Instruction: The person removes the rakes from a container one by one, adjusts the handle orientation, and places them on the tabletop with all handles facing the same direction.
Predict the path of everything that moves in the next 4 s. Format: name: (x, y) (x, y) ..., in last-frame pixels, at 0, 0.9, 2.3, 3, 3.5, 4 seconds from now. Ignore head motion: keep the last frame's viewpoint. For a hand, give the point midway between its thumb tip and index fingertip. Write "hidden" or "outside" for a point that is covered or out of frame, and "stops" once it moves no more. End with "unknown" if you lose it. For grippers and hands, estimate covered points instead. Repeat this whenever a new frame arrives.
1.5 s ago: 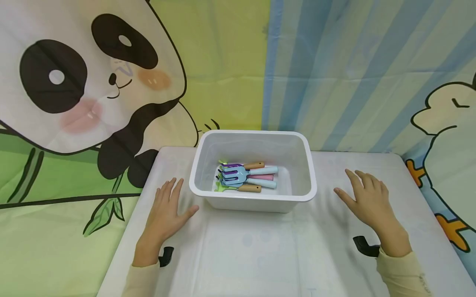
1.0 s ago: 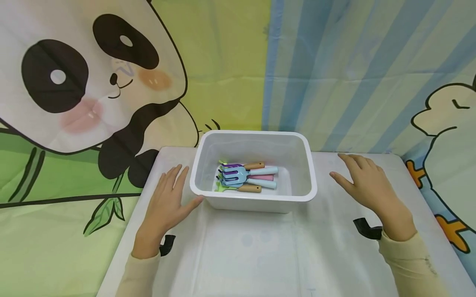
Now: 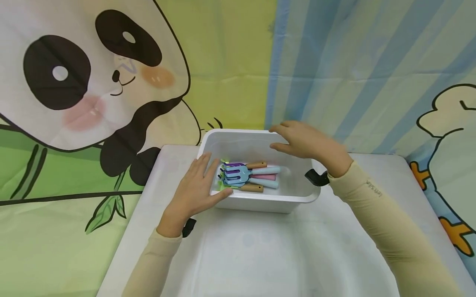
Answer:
light blue hand rake: (251, 172) (251, 172) (251, 173) (255, 163) (272, 155) (315, 143)
right hand: (270, 141) (251, 167) (256, 175) (260, 166) (273, 160) (316, 149)

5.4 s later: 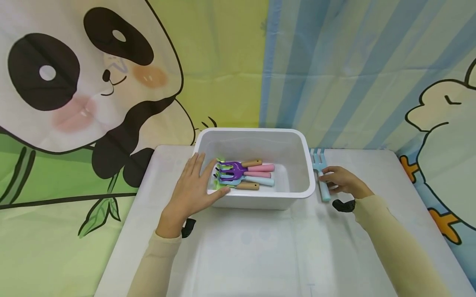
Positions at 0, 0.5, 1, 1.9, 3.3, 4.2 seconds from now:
light blue hand rake: (321, 174) (324, 173) (326, 173) (317, 165) stops
right hand: (319, 177) (322, 177) (324, 177) (317, 140) (246, 168) (248, 185)

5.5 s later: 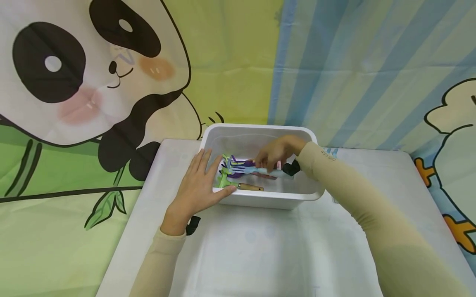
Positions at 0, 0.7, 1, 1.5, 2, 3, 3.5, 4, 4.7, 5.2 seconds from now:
light blue hand rake: (255, 170) (263, 158) (267, 153) (263, 185) (262, 185) (258, 175) (266, 149) (313, 133) (368, 160) (361, 175)
purple rake with pink handle: (251, 164) (250, 162) (259, 181) stops
right hand: (263, 173) (266, 164) (269, 156) (266, 178) (267, 188) (262, 178) (268, 155) (315, 141) (365, 167) (358, 182)

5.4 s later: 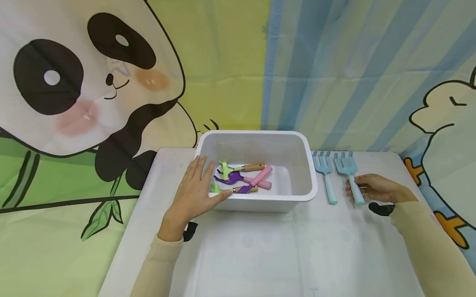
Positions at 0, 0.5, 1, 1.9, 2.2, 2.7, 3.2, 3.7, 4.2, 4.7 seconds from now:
light blue hand rake: (350, 177) (348, 174) (341, 174) stops
right hand: (349, 183) (348, 180) (350, 178) (345, 155) (326, 140) (283, 135) (252, 153) (252, 173) (255, 181) (257, 180)

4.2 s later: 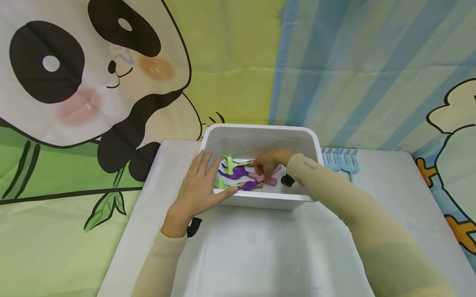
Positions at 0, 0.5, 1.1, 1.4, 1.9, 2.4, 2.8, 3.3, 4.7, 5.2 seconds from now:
purple rake with pink handle: (258, 180) (257, 177) (259, 166) (263, 165) (266, 158) (276, 150) (320, 138) (371, 154) (380, 179) (378, 179)
right hand: (261, 178) (263, 178) (266, 169) (272, 168) (270, 165) (279, 158) (319, 148) (368, 162) (377, 186) unknown

